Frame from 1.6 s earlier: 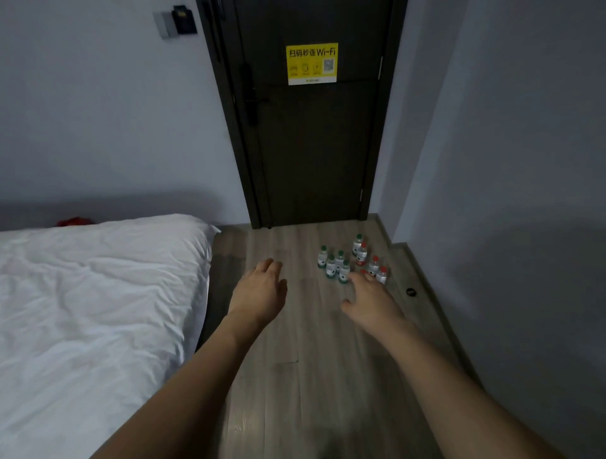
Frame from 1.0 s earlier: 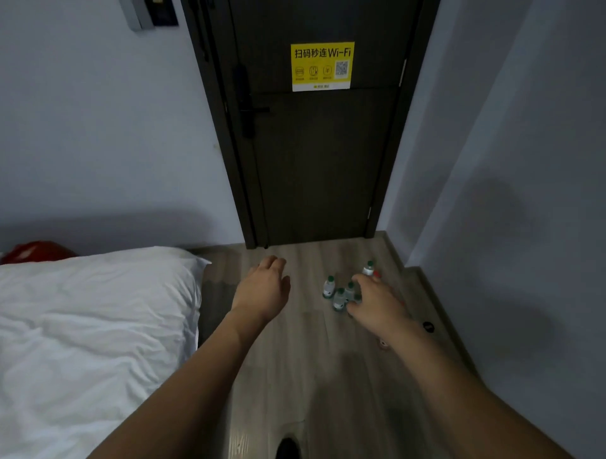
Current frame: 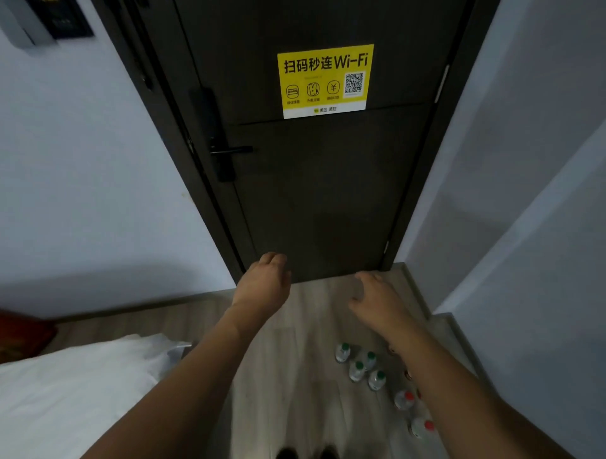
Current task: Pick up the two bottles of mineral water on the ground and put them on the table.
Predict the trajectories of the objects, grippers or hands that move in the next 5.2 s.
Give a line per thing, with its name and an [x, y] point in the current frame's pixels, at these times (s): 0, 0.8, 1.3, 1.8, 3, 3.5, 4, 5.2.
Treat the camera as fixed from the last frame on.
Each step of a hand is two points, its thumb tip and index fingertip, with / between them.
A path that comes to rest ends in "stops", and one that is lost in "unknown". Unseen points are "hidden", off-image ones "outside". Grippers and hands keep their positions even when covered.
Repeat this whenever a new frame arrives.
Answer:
green-capped water bottle: [343, 353] [343, 353] [343, 353] [343, 353] [344, 352] [358, 309] [381, 283] outside
green-capped water bottle: [357, 371] [357, 371] [357, 371] [357, 371] [354, 368] [377, 339] [413, 321] outside
left hand: [287, 271]/[284, 258] [302, 204]/[301, 196] [374, 234]/[380, 224] [384, 287]/[391, 284] [345, 347]/[345, 344] [362, 300]/[362, 295] [387, 265]/[386, 259] outside
right hand: [349, 298]/[355, 275] [348, 225]/[356, 220] [410, 275]/[429, 269] [408, 331]/[428, 327] [357, 364]/[360, 363] [384, 328]/[389, 326] [423, 305]/[431, 302] outside

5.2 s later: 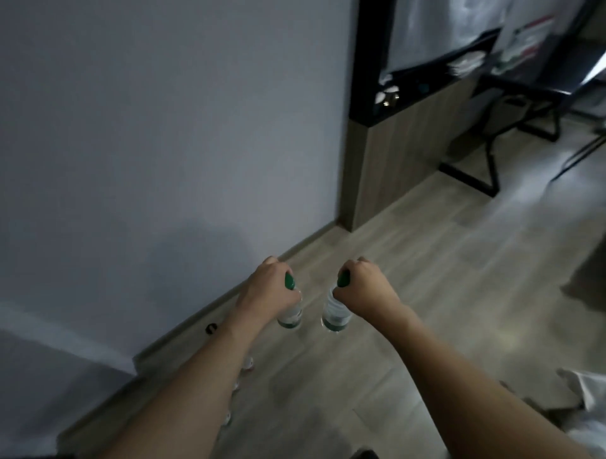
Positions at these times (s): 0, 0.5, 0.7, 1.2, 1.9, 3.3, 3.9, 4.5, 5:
green-capped water bottle: [290, 305] [442, 266] [468, 255] [507, 197] [590, 139] outside outside outside outside
green-capped water bottle: [337, 306] [490, 291] [517, 280] [558, 212] outside outside outside outside outside
left hand: [296, 290]/[291, 282] [446, 252]/[441, 246] [477, 241]/[474, 234] [520, 183]/[516, 180] [605, 124]/[602, 122] outside outside outside outside
right hand: [338, 286]/[341, 276] [483, 271]/[488, 265] [517, 263]/[521, 258] [568, 200]/[570, 199] outside outside outside outside outside

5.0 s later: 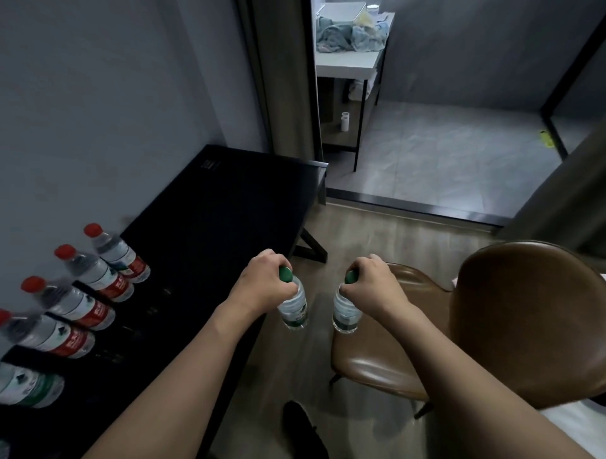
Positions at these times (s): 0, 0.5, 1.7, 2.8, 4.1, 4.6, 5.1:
green-capped water bottle: [293, 301] [256, 245] [137, 231] [135, 235] [135, 235] hidden hidden
green-capped water bottle: [347, 305] [301, 253] [157, 218] [152, 222] [152, 222] hidden hidden
left hand: [293, 282]/[292, 274] [247, 224]/[246, 218] [116, 207]/[116, 205] [102, 207]/[93, 206] outside unknown
right hand: [342, 285]/[349, 277] [290, 229]/[291, 224] [138, 196]/[133, 192] [124, 187]/[117, 171] outside unknown

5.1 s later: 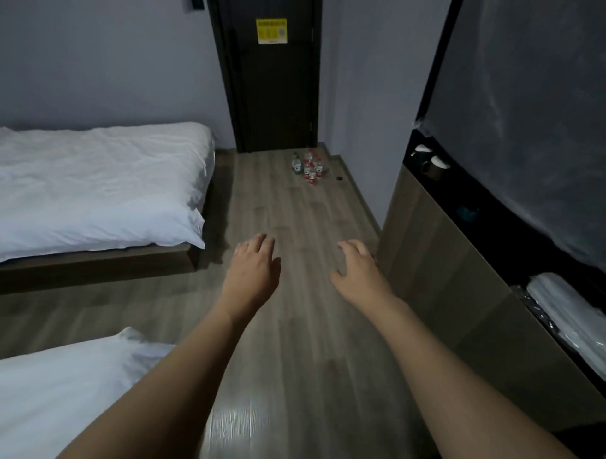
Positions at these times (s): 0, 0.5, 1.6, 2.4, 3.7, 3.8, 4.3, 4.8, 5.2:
left hand: [277, 258]/[270, 240] [230, 214]/[226, 201] [267, 141]/[263, 134] [261, 99]/[259, 94] [254, 61]/[253, 59] [256, 62]/[254, 60] [266, 53]/[264, 52] [276, 54]/[276, 53] [300, 61]/[302, 61]
right hand: [333, 271]/[340, 245] [282, 223]/[287, 203] [298, 147]/[300, 137] [284, 107]/[287, 100] [269, 69]/[272, 64] [271, 69]/[273, 64] [281, 60]/[283, 57] [288, 58]/[291, 58] [306, 62]/[312, 61]

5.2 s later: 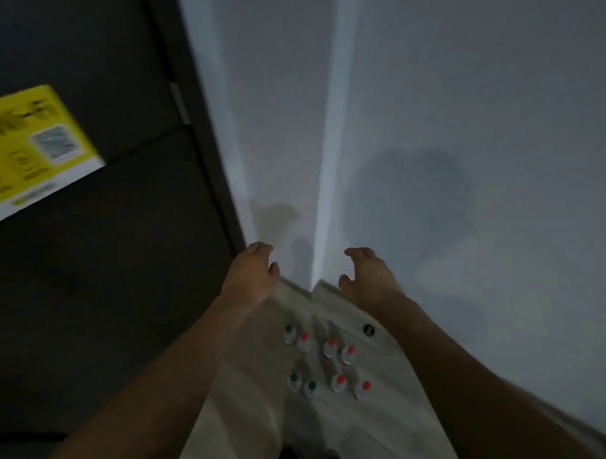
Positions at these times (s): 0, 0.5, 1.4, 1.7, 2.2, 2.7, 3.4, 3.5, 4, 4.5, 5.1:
red-capped water bottle: [330, 347] [330, 347] [330, 347] [333, 349] [338, 314] [367, 290] [438, 317] [458, 331] outside outside hidden
red-capped water bottle: [347, 354] [347, 354] [347, 354] [346, 355] [366, 322] [416, 313] [490, 368] [515, 393] outside hidden hidden
left hand: [275, 261]/[269, 245] [357, 287]/[358, 275] [326, 350]/[327, 338] [335, 345]/[333, 341] [344, 304]/[338, 301] [376, 270]/[365, 256] [465, 291]/[453, 274] [490, 307]/[481, 288] outside unknown
right hand: [342, 275]/[346, 249] [412, 317]/[419, 294] [348, 355]/[353, 342] [344, 350]/[351, 343] [370, 313]/[374, 307] [427, 291]/[433, 282] [527, 355]/[538, 346] [559, 387]/[571, 380] outside unknown

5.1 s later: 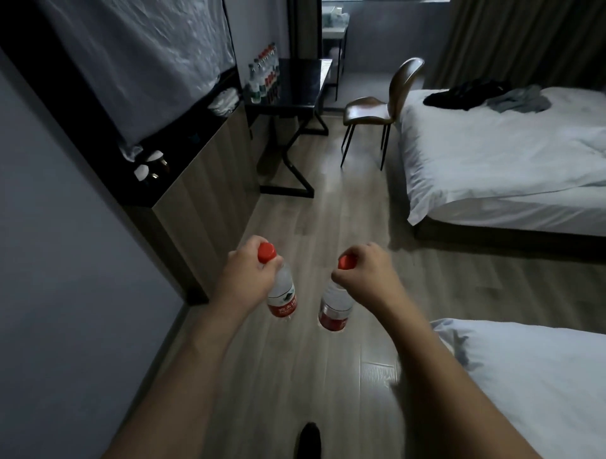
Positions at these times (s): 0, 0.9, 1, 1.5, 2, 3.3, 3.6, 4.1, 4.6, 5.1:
red-capped water bottle: [279, 285] [334, 157] [343, 144] [358, 117] [354, 86] [354, 50] [350, 40] [349, 36] [342, 31] [324, 31]
red-capped water bottle: [337, 299] [377, 160] [384, 148] [392, 123] [384, 87] [371, 52] [367, 40] [364, 38] [356, 32] [335, 31]
left hand: [281, 257]/[272, 253] [338, 136]/[333, 134] [346, 124]/[341, 122] [363, 97]/[357, 97] [358, 70]/[353, 69] [355, 40]/[353, 40] [353, 31]/[350, 29] [350, 28]/[348, 27] [343, 24]/[341, 23] [324, 24]/[322, 23]
right hand: [334, 272]/[340, 262] [376, 143]/[380, 138] [383, 131]/[386, 126] [392, 105]/[395, 104] [385, 73]/[388, 72] [371, 44]/[373, 42] [367, 32]/[369, 30] [362, 31]/[364, 29] [354, 26]/[355, 25] [334, 26]/[335, 24]

